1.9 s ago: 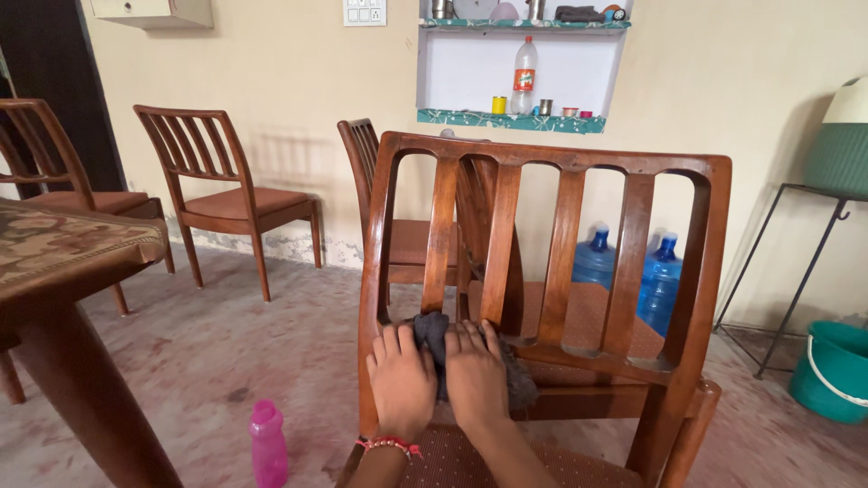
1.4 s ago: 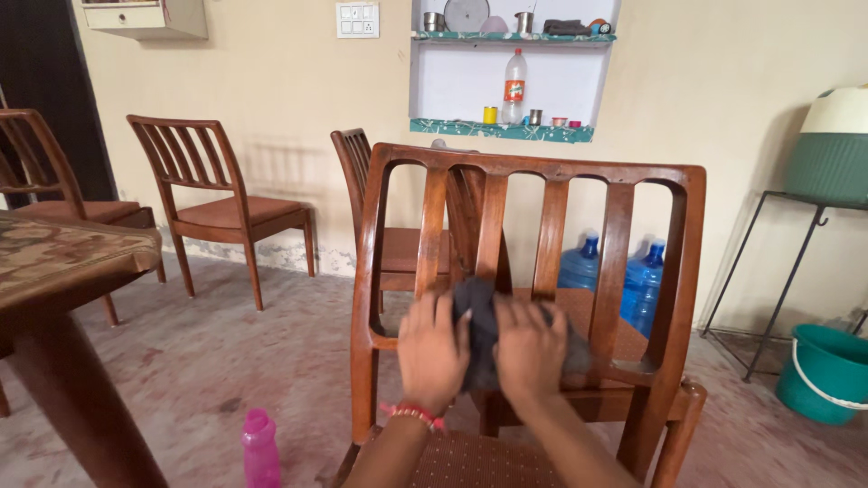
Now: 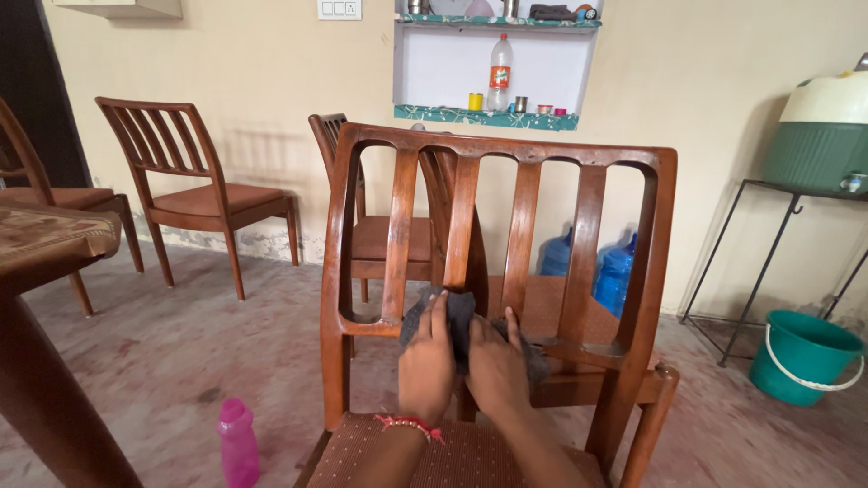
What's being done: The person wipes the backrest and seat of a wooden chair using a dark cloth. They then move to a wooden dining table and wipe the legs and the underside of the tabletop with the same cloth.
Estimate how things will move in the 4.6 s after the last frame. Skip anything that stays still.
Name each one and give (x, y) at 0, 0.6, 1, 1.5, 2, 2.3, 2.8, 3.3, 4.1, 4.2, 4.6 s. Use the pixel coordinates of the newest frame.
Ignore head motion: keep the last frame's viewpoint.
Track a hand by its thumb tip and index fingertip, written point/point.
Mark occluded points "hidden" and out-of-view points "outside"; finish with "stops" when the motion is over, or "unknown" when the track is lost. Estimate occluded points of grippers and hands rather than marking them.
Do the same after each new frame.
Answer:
dark grey cloth: (462, 331) (468, 318) (460, 332) (515, 314) (555, 231) (551, 258) (527, 343) (535, 375) (587, 297) (581, 313) (580, 337)
left hand: (442, 344)/(438, 294) (451, 321)/(454, 285) (443, 337)/(445, 307) (496, 296)/(494, 269) (537, 205)/(529, 170) (535, 240)/(540, 203) (510, 338)/(514, 303) (526, 344)/(517, 313) (570, 284)/(542, 248) (568, 302)/(543, 270) (571, 338)/(541, 304)
right hand: (474, 363)/(475, 317) (479, 330)/(477, 299) (476, 336)/(475, 314) (531, 327)/(537, 281) (576, 211)/(556, 190) (567, 248)/(557, 229) (542, 342)/(534, 326) (569, 366)/(558, 343) (609, 304)/(611, 256) (599, 332)/(605, 281) (591, 351)/(599, 329)

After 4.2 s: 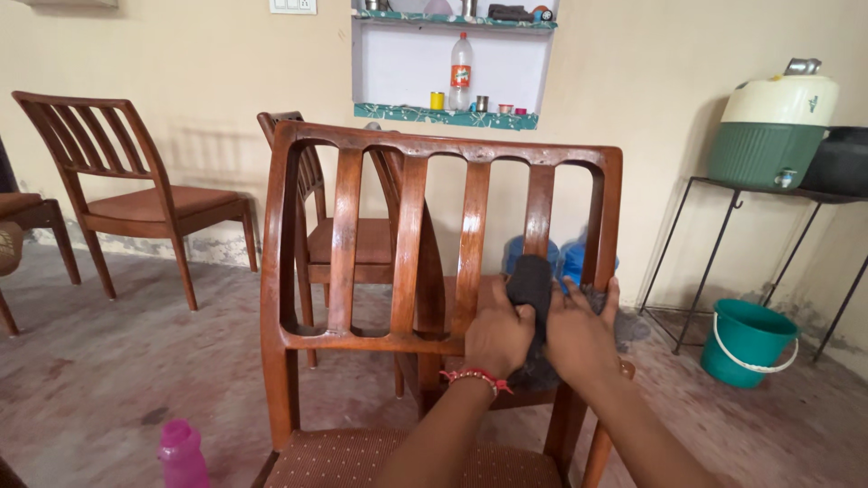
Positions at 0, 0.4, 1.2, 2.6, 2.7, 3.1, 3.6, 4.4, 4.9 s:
dark grey cloth: (538, 317) (539, 342) (536, 341) (539, 226) (536, 249) (531, 319) (516, 170) (570, 192) (578, 273)
left hand: (525, 306)/(500, 274) (529, 344)/(499, 309) (515, 346)/(497, 306) (511, 231)/(530, 191) (505, 258)/(525, 215) (502, 337)/(515, 284) (490, 155)/(498, 114) (581, 193)/(589, 150) (591, 294)/(579, 260)
right hand: (558, 336)/(562, 283) (550, 355)/(558, 332) (561, 352)/(556, 341) (546, 267)/(544, 237) (549, 283)/(543, 266) (547, 348)/(543, 336) (547, 168)/(531, 154) (594, 245)/(613, 211) (600, 301)/(617, 287)

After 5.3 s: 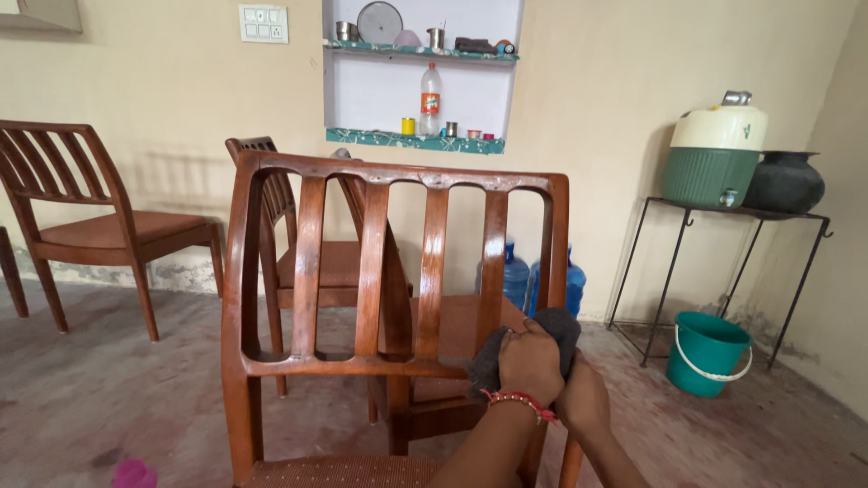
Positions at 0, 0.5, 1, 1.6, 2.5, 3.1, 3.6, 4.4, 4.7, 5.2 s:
dark grey cloth: (529, 348) (522, 386) (509, 326) (511, 346) (470, 394) (489, 390) (426, 384) (389, 355) (365, 355) (364, 378)
left hand: (551, 368)/(522, 318) (534, 395)/(526, 352) (523, 330)/(529, 289) (490, 351)/(498, 309) (445, 414)/(456, 379) (474, 409)/(476, 377) (403, 381)/(406, 359) (360, 368)/(366, 342) (344, 367)/(345, 337) (341, 387)/(344, 359)
right hand: (550, 371)/(564, 357) (547, 424)/(572, 397) (542, 373)/(555, 349) (530, 369)/(526, 367) (486, 434)/(481, 390) (512, 435)/(505, 407) (445, 395)/(456, 361) (415, 384)/(417, 349) (387, 377)/(391, 365) (383, 407)/(392, 398)

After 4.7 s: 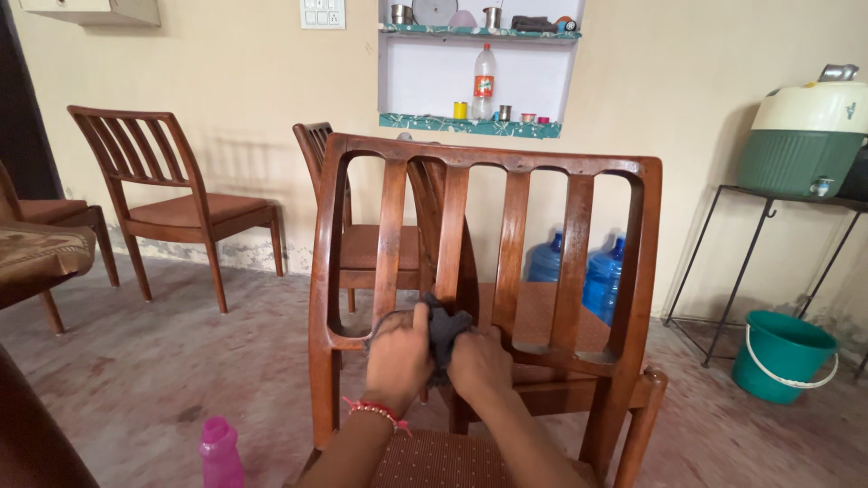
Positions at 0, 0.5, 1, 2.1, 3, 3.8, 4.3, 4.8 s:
dark grey cloth: (439, 335) (439, 357) (404, 265) (352, 292) (318, 346) (439, 359) (537, 372) (605, 383)
left hand: (420, 345)/(421, 316) (417, 364)/(421, 338) (377, 271)/(384, 243) (319, 301)/(328, 277) (302, 390)/(292, 346) (418, 376)/(421, 361) (517, 387)/(515, 375) (586, 397)/(580, 384)
right hand: (460, 358)/(463, 346) (458, 386)/(464, 378) (430, 284)/(425, 254) (373, 313)/(371, 296) (327, 367)/(311, 336) (458, 388)/(466, 380) (550, 405)/(552, 399) (621, 422)/(614, 389)

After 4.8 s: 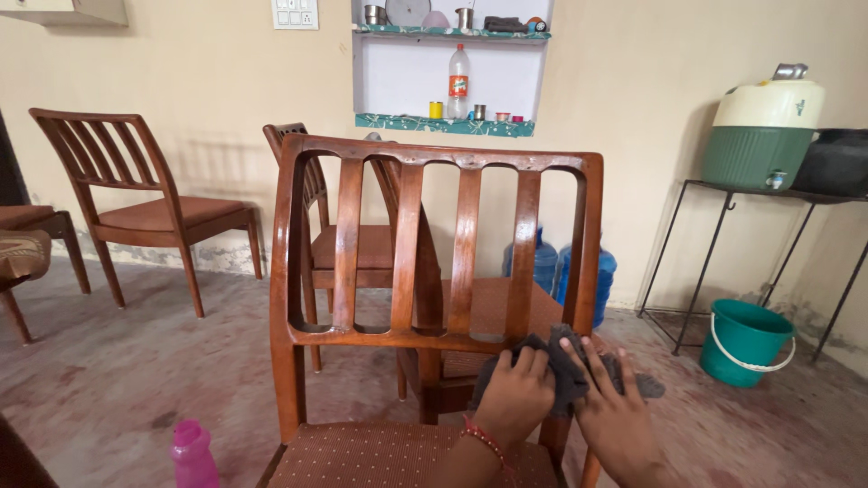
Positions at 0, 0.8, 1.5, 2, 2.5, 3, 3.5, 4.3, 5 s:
dark grey cloth: (563, 373) (583, 298) (561, 395) (556, 441) (560, 390) (483, 354) (433, 266) (396, 174) (525, 177)
left hand: (544, 387)/(539, 375) (567, 307)/(576, 280) (563, 423)/(571, 394) (575, 469)/(565, 465) (565, 418)/(576, 392) (471, 382)/(483, 353) (413, 281)/(432, 253) (369, 179)/(379, 152) (499, 170)/(508, 152)
right hand: (578, 410)/(572, 379) (614, 322)/(607, 292) (573, 443)/(588, 412) outside/(591, 481) (593, 441)/(600, 407) (509, 403)/(512, 377) (468, 301)/(467, 290) (429, 177)/(417, 150) (558, 180)/(551, 172)

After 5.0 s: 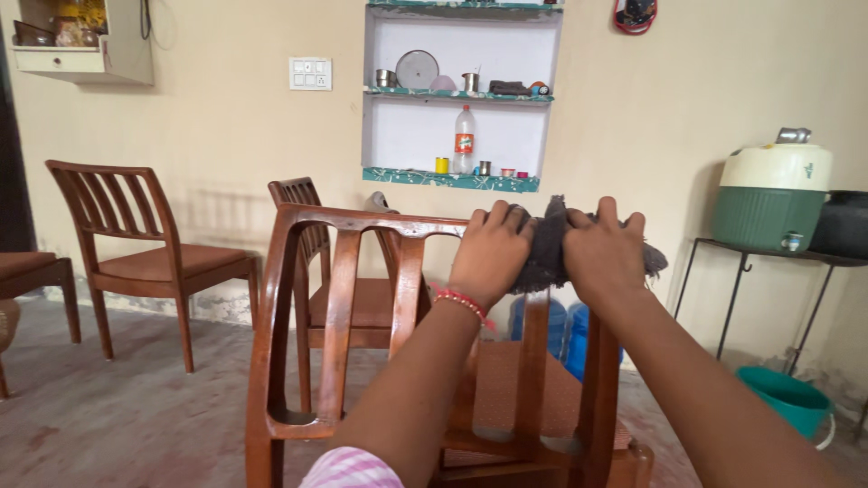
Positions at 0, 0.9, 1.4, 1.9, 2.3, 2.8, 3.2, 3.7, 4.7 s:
dark grey cloth: (547, 249) (582, 321) (566, 299) (486, 244) (405, 234) (331, 231) (308, 244) (292, 322) (278, 436)
left hand: (518, 243)/(526, 222) (554, 339)/(575, 307) (527, 317)/(556, 288) (451, 251)/(475, 220) (371, 233)/(393, 204) (293, 227)/(313, 201) (265, 256)/(288, 217) (248, 346)/(274, 298) (239, 477)/(259, 415)
right hand: (584, 255)/(575, 244) (619, 361)/(612, 328) (608, 342)/(604, 320) (521, 261)/(514, 258) (438, 250)/(434, 242) (370, 244)/(358, 222) (348, 270)/(337, 251) (326, 342)/(315, 316) (311, 451)/(302, 415)

